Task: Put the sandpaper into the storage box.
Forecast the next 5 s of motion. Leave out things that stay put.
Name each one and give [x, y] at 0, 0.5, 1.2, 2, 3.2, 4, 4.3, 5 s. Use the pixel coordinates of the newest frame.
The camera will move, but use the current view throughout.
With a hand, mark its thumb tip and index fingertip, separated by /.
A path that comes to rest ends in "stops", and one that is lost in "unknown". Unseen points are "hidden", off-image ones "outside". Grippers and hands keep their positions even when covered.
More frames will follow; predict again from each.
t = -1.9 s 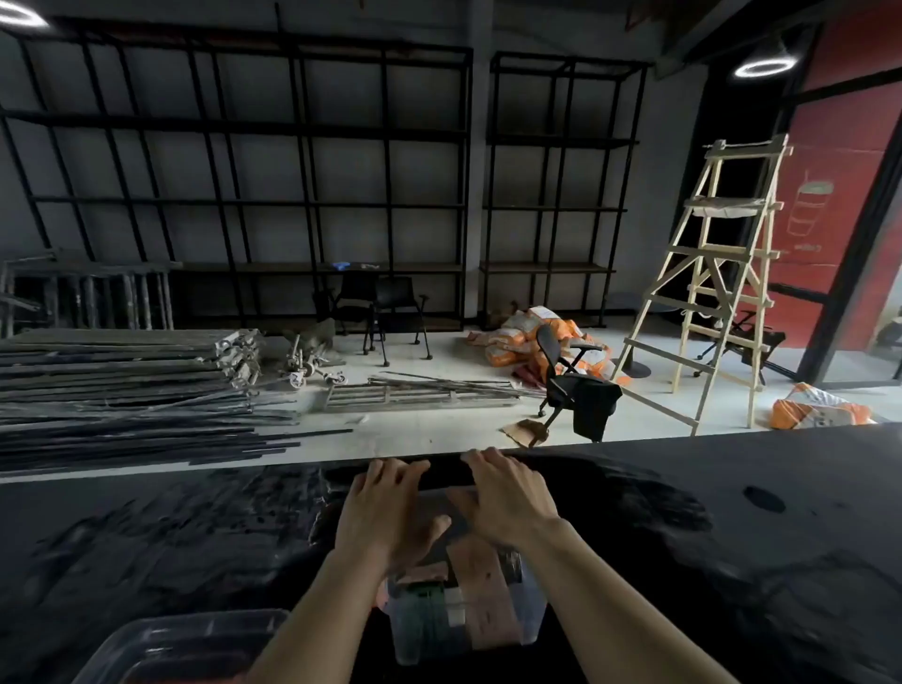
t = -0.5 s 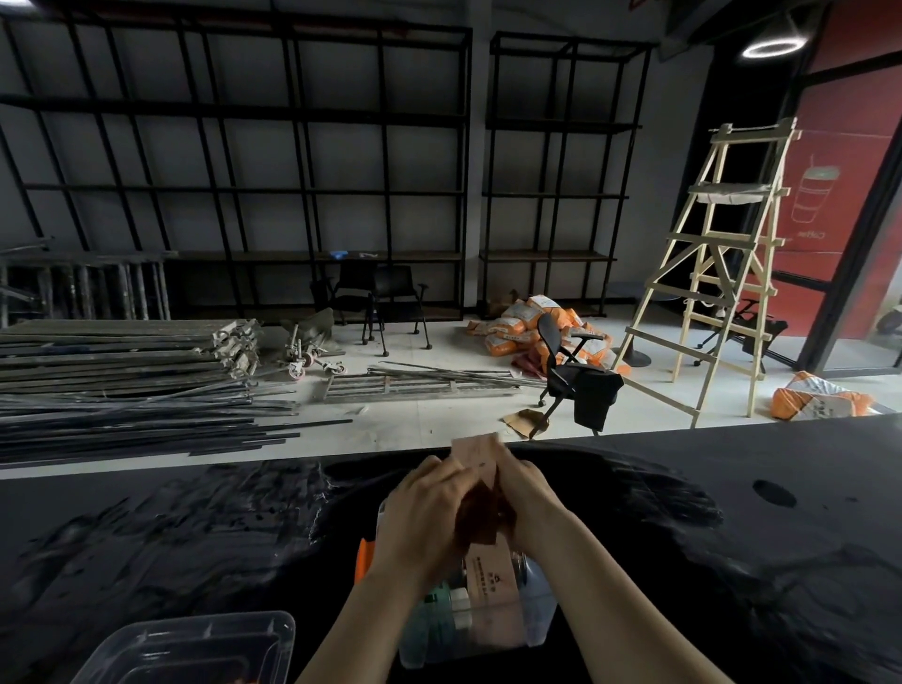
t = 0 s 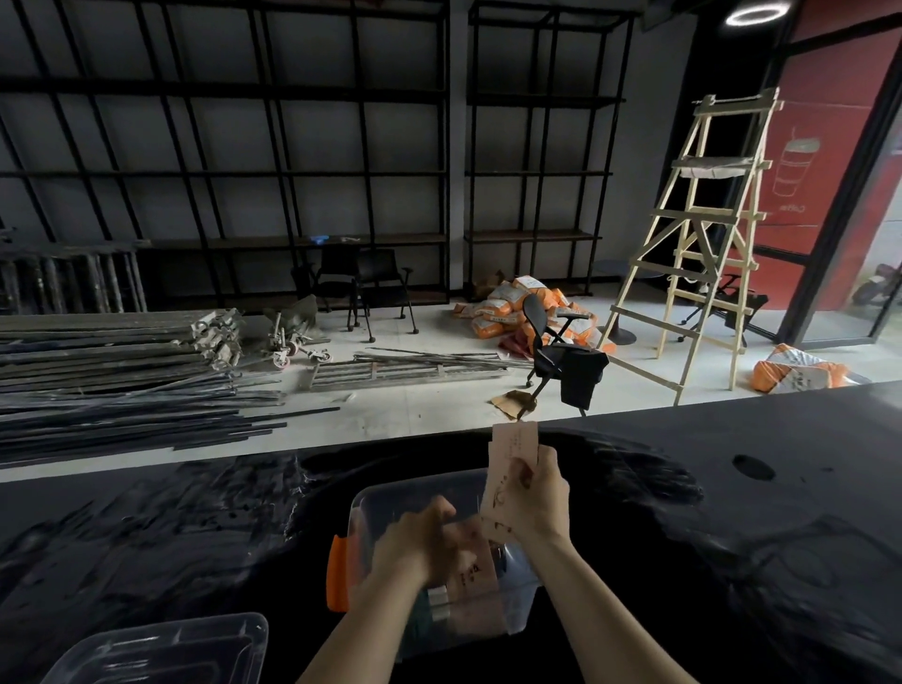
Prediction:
stack of brown sandpaper sheets: [507, 479] [480, 494] [408, 442] [426, 465] [440, 470] [509, 497] [501, 497] [480, 498]
left hand: [467, 547]/[455, 511] [415, 484]/[431, 470] [410, 424]/[394, 418] [376, 433]/[381, 421] [433, 460]/[436, 451] [469, 554]/[486, 518] [419, 552]/[430, 544] [482, 494]/[478, 480]
right hand: [522, 463]/[523, 462] [501, 465]/[490, 461] [428, 464]/[430, 452] [464, 421]/[457, 449] [449, 425]/[431, 434] [518, 461]/[516, 481] [509, 461]/[518, 487] [497, 450]/[506, 465]

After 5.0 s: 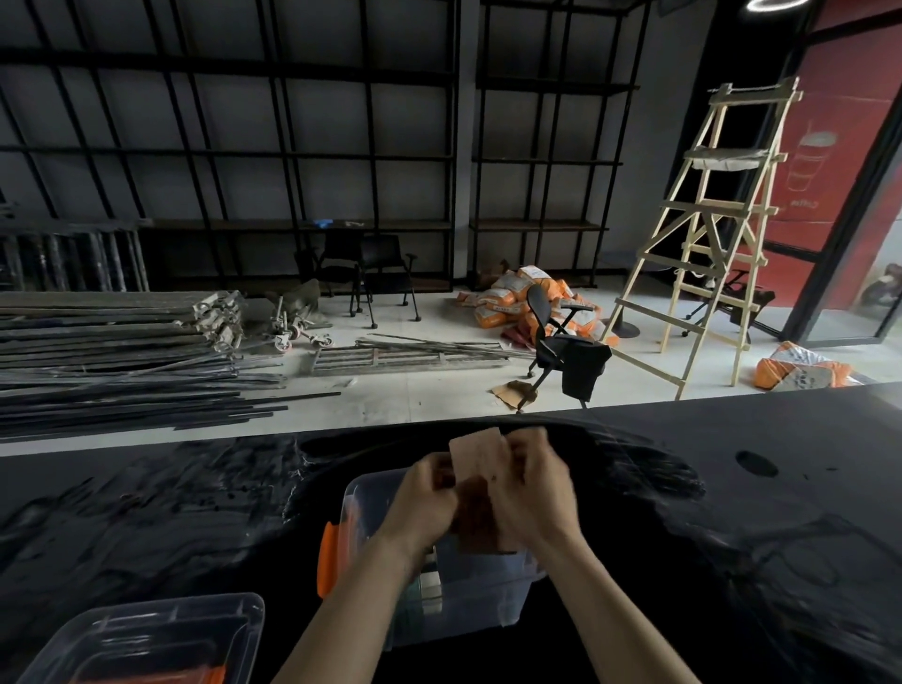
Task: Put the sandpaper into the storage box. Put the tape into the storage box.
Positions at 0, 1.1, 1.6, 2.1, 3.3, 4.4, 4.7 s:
stack of brown sandpaper sheets: [481, 488] hidden [476, 575] stops
green tape roll pack with white end: [426, 587] [426, 587] [426, 587] [426, 587] [426, 587] [389, 590] [392, 590]
dark cylinder with shiny rim: [429, 531] [429, 531] [429, 531] hidden [370, 513] [384, 520] [389, 528]
right hand: [499, 440]/[508, 455] [519, 503]/[510, 451] [513, 504]/[510, 451] [515, 507]/[510, 451] [404, 499]/[414, 505] [386, 491]/[392, 530] [392, 477]/[401, 494]

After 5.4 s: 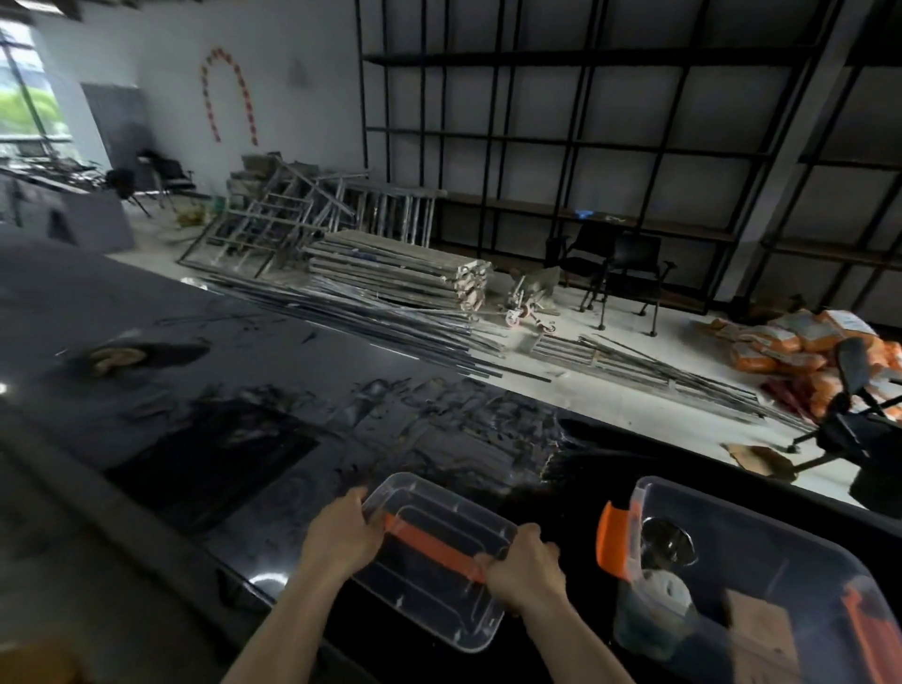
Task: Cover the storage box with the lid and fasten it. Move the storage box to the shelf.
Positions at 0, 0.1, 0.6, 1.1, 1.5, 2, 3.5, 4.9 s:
clear storage box with orange latches: [747, 599] [747, 599] [747, 599] [747, 599] [747, 599] [747, 599] [747, 599] outside
clear lid with orange handle: [431, 558] [431, 546] [568, 398] [765, 433] [792, 379] [747, 477] [722, 554] outside
green tape roll pack with white end: [655, 612] [655, 612] [655, 612] [655, 612] [655, 612] [655, 612] [655, 612] outside
dark cylinder with shiny rim: [665, 546] [665, 546] [665, 546] [665, 546] [665, 546] [665, 546] [665, 546] outside
left hand: [386, 506]/[365, 492] [374, 500]/[362, 493] [477, 383]/[489, 366] [658, 391]/[663, 372] [680, 365]/[695, 322] [693, 439]/[654, 396] [660, 496]/[623, 468] outside
right hand: [476, 556]/[510, 545] [475, 550]/[495, 541] [686, 420]/[685, 386] outside outside outside [872, 585]/[873, 601] unknown

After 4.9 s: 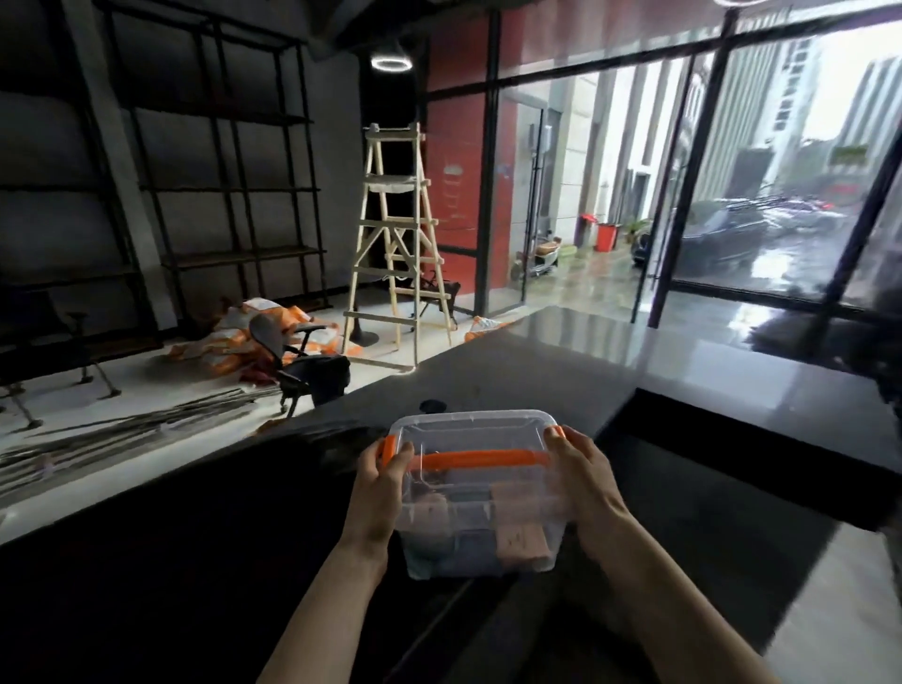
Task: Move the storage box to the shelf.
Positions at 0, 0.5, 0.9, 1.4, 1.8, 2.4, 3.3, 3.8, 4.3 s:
clear storage box with orange latches: [476, 508] outside outside outside outside outside outside outside outside
clear lid with orange handle: [476, 461] [854, 647] outside outside outside outside outside outside outside
stack of brown sandpaper sheets: [520, 526] outside outside outside outside outside outside outside outside
green tape roll pack with white end: [430, 527] outside outside outside outside outside outside [889, 348] outside
dark cylinder with shiny rim: [431, 472] [802, 646] outside outside outside outside outside [895, 330] outside
left hand: [410, 443]/[402, 434] [766, 596]/[732, 569] outside outside outside outside outside/[896, 343] [889, 323]/[874, 323] outside
right hand: [550, 428]/[546, 430] outside outside outside outside outside outside outside outside

